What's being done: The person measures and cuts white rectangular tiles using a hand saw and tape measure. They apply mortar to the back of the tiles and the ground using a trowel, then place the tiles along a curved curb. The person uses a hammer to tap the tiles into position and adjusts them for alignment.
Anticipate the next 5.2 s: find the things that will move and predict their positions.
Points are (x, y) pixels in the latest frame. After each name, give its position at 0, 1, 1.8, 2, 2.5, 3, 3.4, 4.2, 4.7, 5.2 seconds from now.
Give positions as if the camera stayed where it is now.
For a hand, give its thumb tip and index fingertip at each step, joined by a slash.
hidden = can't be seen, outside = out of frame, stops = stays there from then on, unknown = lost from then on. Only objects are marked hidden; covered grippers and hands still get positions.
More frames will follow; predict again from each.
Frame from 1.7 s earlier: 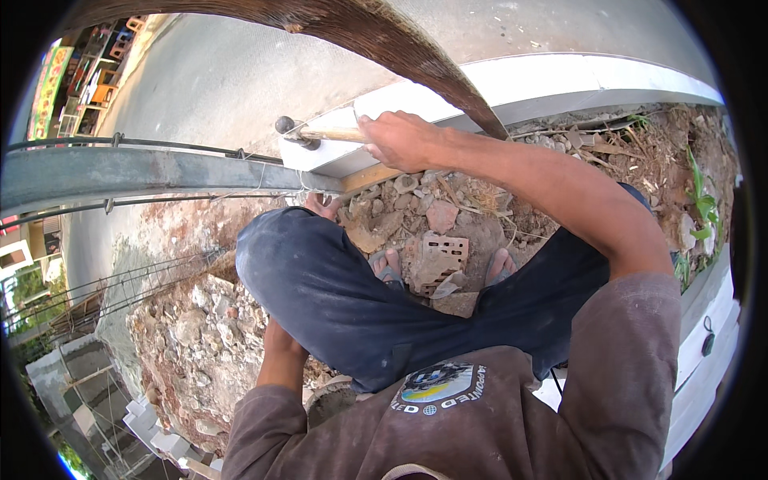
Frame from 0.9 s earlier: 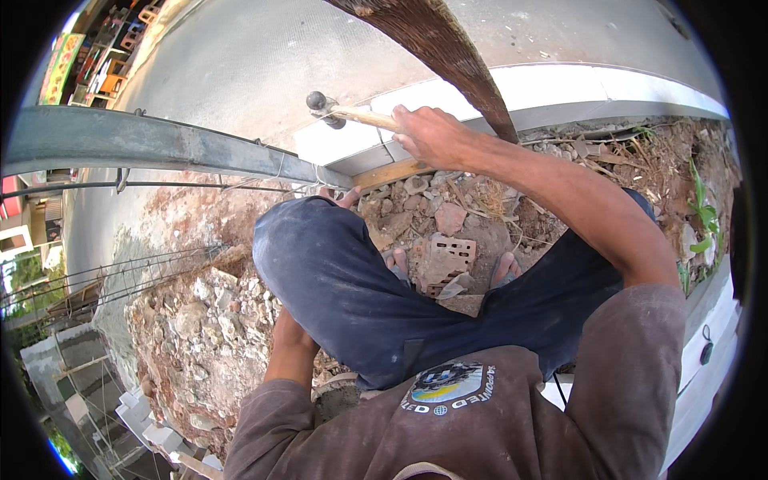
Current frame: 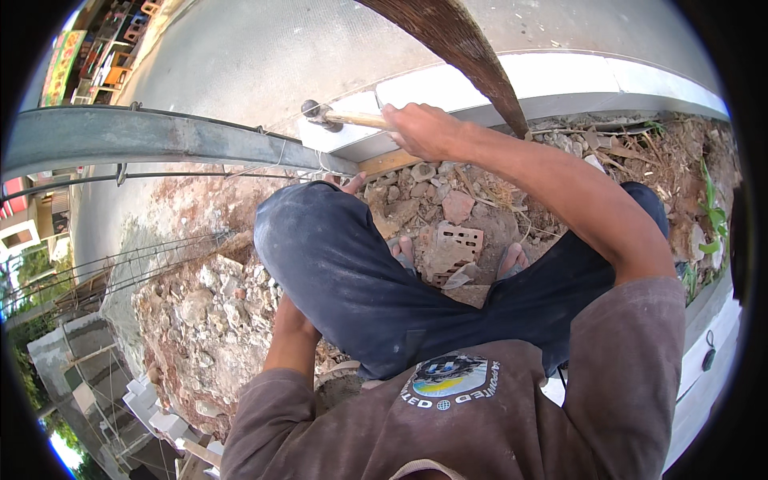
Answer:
wooden-handled hammer: (348, 118) (315, 51) (359, 90) (326, 86) (329, 122) (349, 117) (325, 92) (345, 119) (437, 191) (357, 116)
left hand: (364, 173)/(337, 179) (334, 153)/(323, 160) (362, 152)/(348, 154) (347, 164)/(332, 173) (331, 170)/(313, 179) (326, 176)/(314, 182) (323, 180)/(313, 186) (317, 175)/(309, 180) (306, 183)/(300, 189) (315, 195)/(313, 202)
right hand: (392, 131)/(393, 115) (337, 60)/(335, 57) (371, 82)/(372, 84) (347, 80)/(349, 73) (364, 144)/(375, 129) (390, 142)/(398, 126) (381, 117)/(384, 98) (392, 134)/(396, 121) (503, 210)/(488, 190) (404, 166)/(384, 137)

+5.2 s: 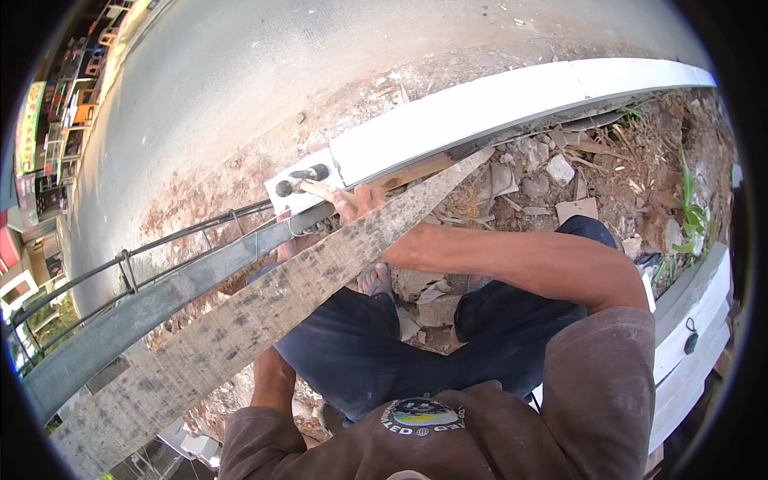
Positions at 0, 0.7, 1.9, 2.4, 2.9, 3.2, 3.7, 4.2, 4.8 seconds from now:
wooden-handled hammer: (316, 188) (449, 380) (372, 448) (400, 460) (409, 454) (373, 469) (358, 464) (696, 273) hidden
mortar bucket: (597, 330) (597, 330) (597, 330) (597, 330) (597, 330) (597, 325) (619, 388) (581, 446) (553, 445)
wooden-handled trowel: hidden (609, 391) (612, 375) (591, 337) (582, 339) (576, 332) (598, 372) (572, 419) (521, 444)
left hand: (297, 240)/(297, 241) (262, 379)/(272, 352) (392, 437)/(388, 441) (418, 451)/(415, 454) (423, 449)/(420, 454) (389, 467)/(389, 471) (393, 478)/(375, 471) (661, 351)/(644, 365) unknown
right hand: (365, 228)/(343, 204) (425, 445)/(461, 401) (606, 386)/(609, 387) (594, 345)/(599, 347) (542, 344)/(538, 342) (586, 341)/(581, 331) (604, 411)/(599, 412) (576, 451)/(569, 446) (530, 460)/(523, 456)

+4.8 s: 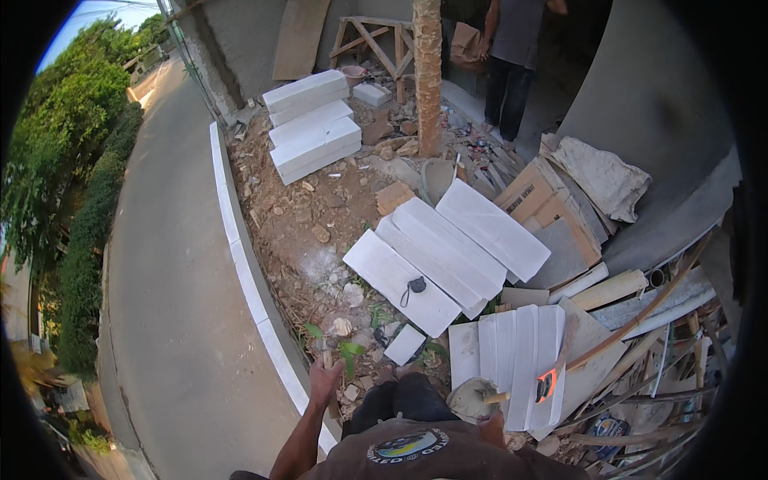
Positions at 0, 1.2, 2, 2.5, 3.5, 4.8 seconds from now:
wooden-handled hammer: (328, 362) (394, 303) (273, 377) (244, 351) (204, 260) (192, 131)
mortar bucket: (474, 402) (432, 452) (415, 351) (400, 272) (333, 172) (261, 155)
wooden-handled trowel: (490, 398) (450, 452) (427, 344) (407, 265) (338, 167) (262, 147)
black tape measure: (416, 284) (398, 291) (273, 365) (240, 326) (199, 233) (197, 116)
left hand: (343, 359)/(339, 361) (394, 288)/(391, 296) (273, 362)/(279, 364) (245, 335)/(252, 337) (208, 249)/(214, 252) (199, 127)/(201, 131)
right hand: (487, 407)/(486, 410) outside (460, 364)/(457, 366) (433, 286)/(432, 288) (358, 176)/(358, 180) (266, 175)/(261, 178)

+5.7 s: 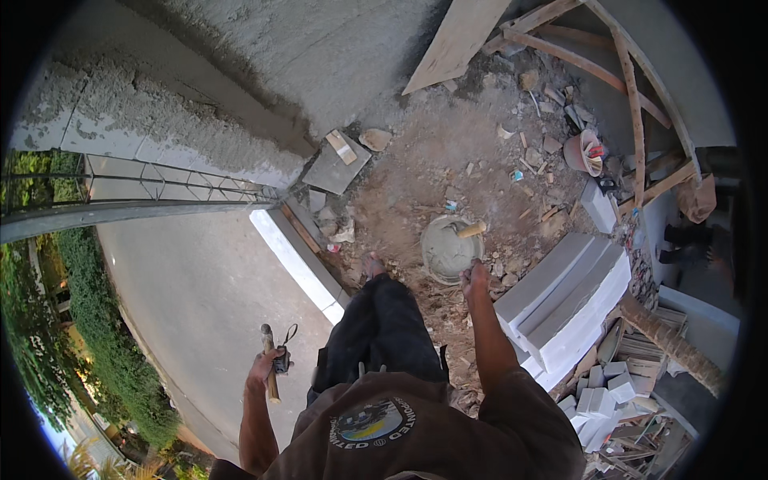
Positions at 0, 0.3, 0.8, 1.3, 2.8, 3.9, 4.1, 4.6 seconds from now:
wooden-handled hammer: (270, 358) (272, 378) (321, 308) (442, 241) hidden hidden hidden hidden
mortar bucket: (452, 250) (430, 188) (429, 173) (429, 173) (422, 177) (416, 186) stops
wooden-handled trowel: (466, 230) (439, 169) (438, 150) (438, 150) (426, 152) (389, 167) (382, 184) (385, 188)
black tape measure: (282, 360) (284, 377) (334, 308) (463, 235) (380, 290) (370, 321) (374, 322) (385, 330)
left hand: (280, 351)/(284, 353) (280, 368)/(284, 369) (324, 300)/(323, 302) (461, 220)/(462, 227) (390, 292)/(386, 289) (375, 321)/(371, 315) (377, 321)/(373, 315) (389, 327)/(386, 323)
right hand: (471, 259)/(472, 264) (444, 189)/(444, 193) (427, 207)/(432, 205) (460, 245)/(473, 216) (454, 206)/(458, 198) (446, 170)/(444, 169) (442, 178)/(442, 173) (440, 159)/(436, 151)

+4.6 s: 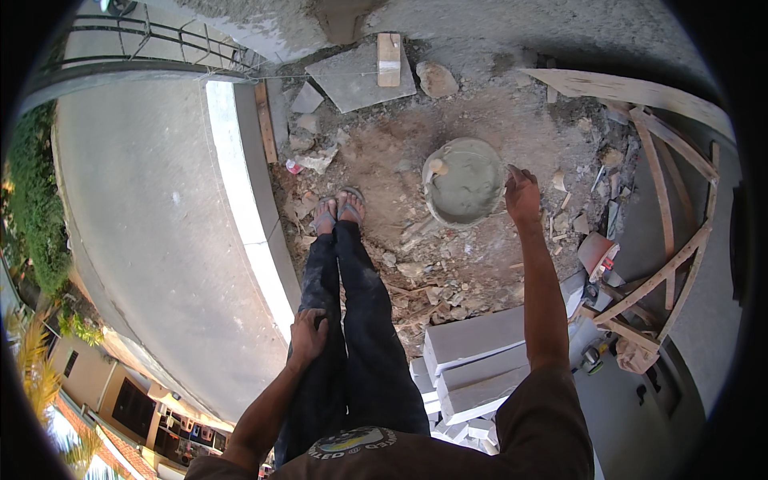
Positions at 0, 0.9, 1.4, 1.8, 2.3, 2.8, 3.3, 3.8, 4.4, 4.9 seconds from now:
wooden-handled trowel: (436, 172) (465, 214) (462, 240) (471, 226) (445, 228) (445, 226) (435, 230) (429, 261) (254, 167) (216, 125)
black tape measure: (318, 320) (303, 336) (299, 330) (301, 329) (313, 337) (312, 336) (309, 336) (308, 335) (315, 331) (316, 331)
left hand: (325, 320)/(323, 312) (309, 334)/(306, 327) (304, 333)/(300, 325) (306, 330)/(303, 322) (318, 337)/(315, 330) (316, 336)/(313, 330) (312, 335)/(311, 330) (312, 334)/(310, 328) (317, 332)/(315, 326) (318, 329)/(316, 325)
right hand: (509, 175)/(511, 162) (499, 224)/(506, 216) (484, 250)/(493, 253) (490, 237)/(504, 230) (455, 238)/(469, 235) (453, 236)/(460, 236) (447, 237)/(448, 240) (445, 273)/(447, 274) (292, 173)/(302, 173) (234, 128)/(240, 133)

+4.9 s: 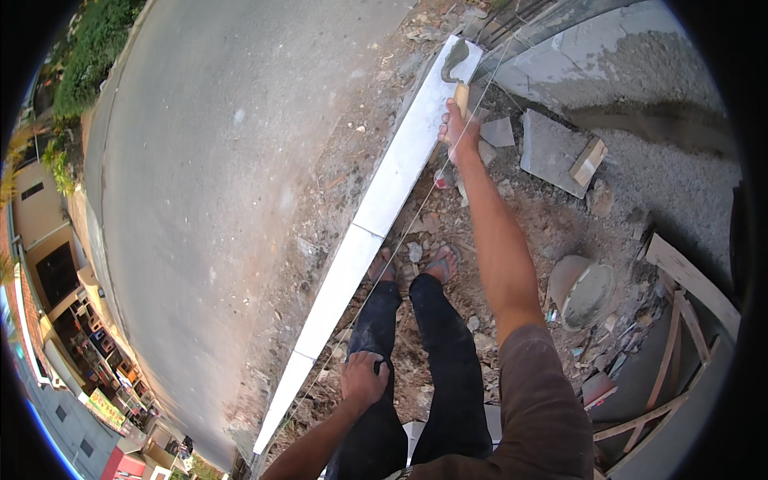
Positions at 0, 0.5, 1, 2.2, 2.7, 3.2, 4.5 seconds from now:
wooden-handled trowel: (460, 82) (438, 127) (424, 159) (570, 312) (561, 298) (575, 320) (384, 232)
black tape measure: (378, 366) (379, 366) (378, 366) (369, 363) (360, 361) (369, 364) (378, 375)
right hand: (449, 99)/(446, 108) (428, 146)/(427, 156) (409, 179)/(410, 190) (561, 332)/(573, 323) (554, 306)/(553, 305) (556, 329)/(557, 328) (370, 255)/(375, 256)

